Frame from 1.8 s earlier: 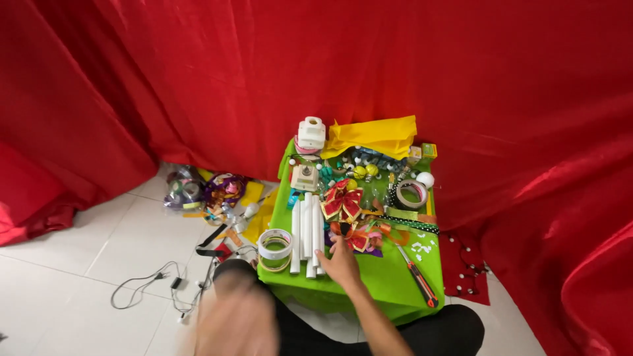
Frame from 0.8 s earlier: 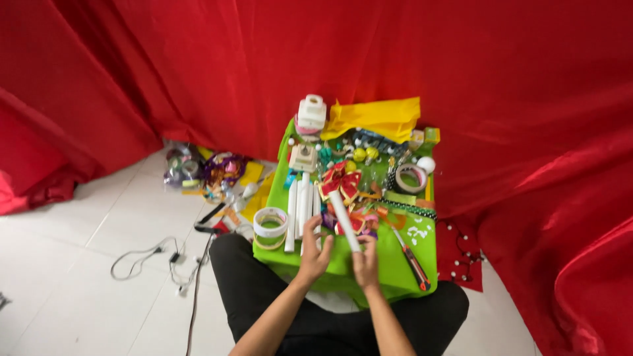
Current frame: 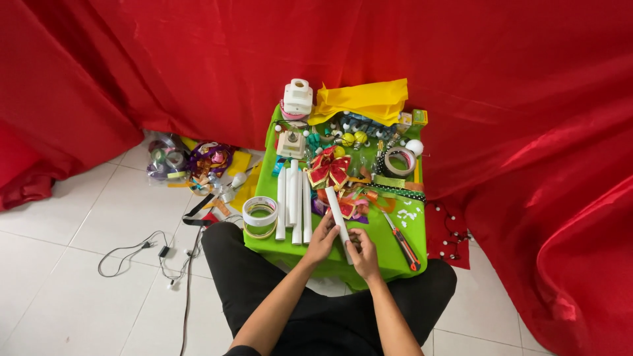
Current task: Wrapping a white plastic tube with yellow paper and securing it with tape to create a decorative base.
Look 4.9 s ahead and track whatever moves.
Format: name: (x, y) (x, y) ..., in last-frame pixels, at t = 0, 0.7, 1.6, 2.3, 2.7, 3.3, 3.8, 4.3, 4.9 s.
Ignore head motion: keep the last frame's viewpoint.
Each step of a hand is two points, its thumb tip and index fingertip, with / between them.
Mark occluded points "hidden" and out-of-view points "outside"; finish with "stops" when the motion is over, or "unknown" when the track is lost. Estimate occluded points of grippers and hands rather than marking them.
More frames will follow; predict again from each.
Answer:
white plastic tube: (339, 223) (349, 223) (350, 229) (347, 233) (350, 236) (354, 237) (351, 234) (343, 201) (334, 221)
left hand: (338, 227)/(335, 207) (341, 230)/(337, 210) (333, 215)/(329, 206) (312, 201)/(316, 195) (320, 205)/(325, 195) (331, 204)/(332, 203) (335, 234)/(333, 237) (332, 215)/(325, 194) (341, 224)/(345, 226)
right hand: (346, 242)/(347, 232) (357, 242)/(359, 230) (361, 248)/(366, 233) (365, 250)/(366, 237) (368, 245)/(369, 238) (369, 244)/(369, 239) (360, 245)/(363, 235) (348, 224)/(352, 213) (371, 114)/(374, 107)

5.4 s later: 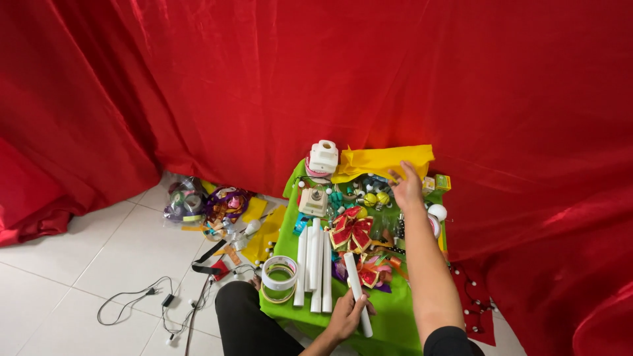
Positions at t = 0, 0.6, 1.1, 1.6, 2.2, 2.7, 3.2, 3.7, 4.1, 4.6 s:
white plastic tube: (358, 294) (359, 310) (406, 307) (417, 348) stops
yellow paper sheet: (389, 160) (419, 195) (441, 249) (442, 266) (375, 313) (362, 317) (363, 325) (374, 344) (373, 340) (375, 348)
left hand: (364, 297)/(368, 298) (359, 297)/(363, 294) (364, 304)/(370, 284) (397, 328)/(393, 289) (382, 334)/(376, 303) (368, 327)/(367, 318) (366, 330)/(366, 320) (373, 336)/(373, 329) (376, 337)/(375, 330) (378, 343)/(380, 336)
right hand: (404, 165)/(404, 158) (445, 191)/(443, 176) (489, 254)/(473, 230) (455, 296)/(445, 273) (391, 335)/(390, 324) (384, 339)/(384, 325) (388, 342)/(390, 331) (395, 345)/(391, 335) (396, 344)/(395, 335) (400, 343)/(401, 348)

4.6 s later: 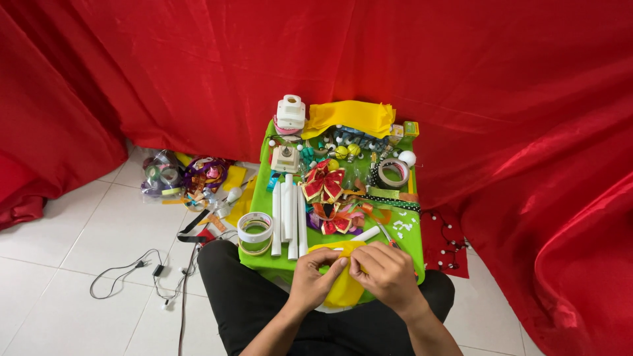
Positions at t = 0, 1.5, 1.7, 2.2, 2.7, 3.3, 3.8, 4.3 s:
yellow paper sheet: (340, 267) (343, 253) (346, 244) (341, 232) (335, 226) (335, 218) (344, 231) (356, 262)
left hand: (344, 264)/(345, 259) (346, 245)/(344, 243) (344, 235)/(343, 232) (337, 218)/(337, 215) (335, 225)/(337, 222) (345, 233)/(345, 230) (347, 235)/(350, 232) (343, 254)/(344, 239)
right hand: (357, 255)/(356, 257) (351, 233)/(361, 235) (353, 227)/(358, 223) (345, 208)/(347, 209) (348, 222)/(359, 213) (348, 224)/(351, 228) (360, 226)/(377, 234) (392, 254)/(368, 245)

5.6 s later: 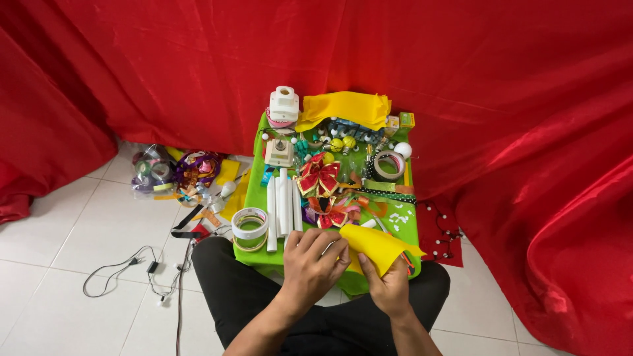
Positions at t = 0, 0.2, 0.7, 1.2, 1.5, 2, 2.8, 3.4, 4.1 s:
left hand: (344, 245)/(344, 240) (343, 247)/(343, 243) (344, 249)/(344, 243) (347, 250)/(346, 244) (356, 256)/(353, 248) (361, 266)/(357, 252) (355, 268)/(354, 262) (350, 262)/(349, 254) (347, 261)/(343, 260)

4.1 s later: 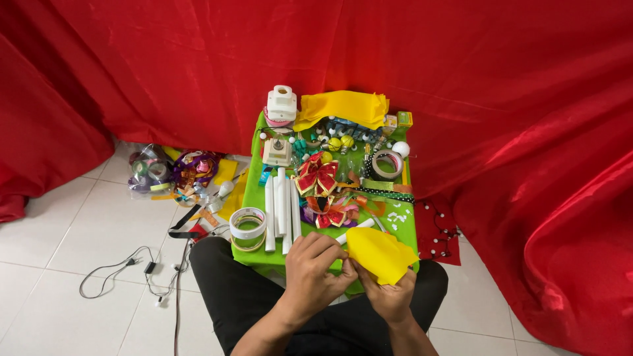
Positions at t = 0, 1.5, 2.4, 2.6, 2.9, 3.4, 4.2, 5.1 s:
yellow paper sheet: (379, 254) (388, 254) (386, 250) (386, 251) (388, 256) (386, 252) (381, 249) (360, 265)
left hand: (346, 259)/(342, 259) (354, 250)/(353, 245) (354, 256)/(355, 246) (354, 255)/(354, 245) (353, 253)/(351, 247) (355, 256)/(352, 249) (358, 257)/(356, 244) (353, 266)/(349, 245)
right hand: (355, 265)/(363, 252) (363, 256)/(373, 247) (370, 256)/(379, 245) (367, 258)/(377, 244) (363, 258)/(374, 247) (365, 258)/(377, 244) (373, 257)/(382, 242) (373, 263)/(397, 263)

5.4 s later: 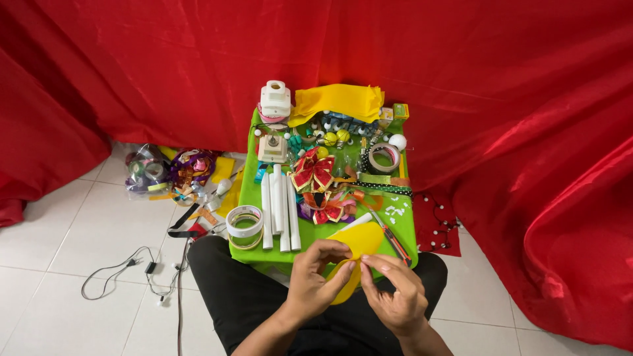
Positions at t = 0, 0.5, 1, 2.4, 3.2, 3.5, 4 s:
yellow paper sheet: (354, 249) (343, 238) (344, 239) (347, 240) (349, 245) (340, 241) (336, 238)

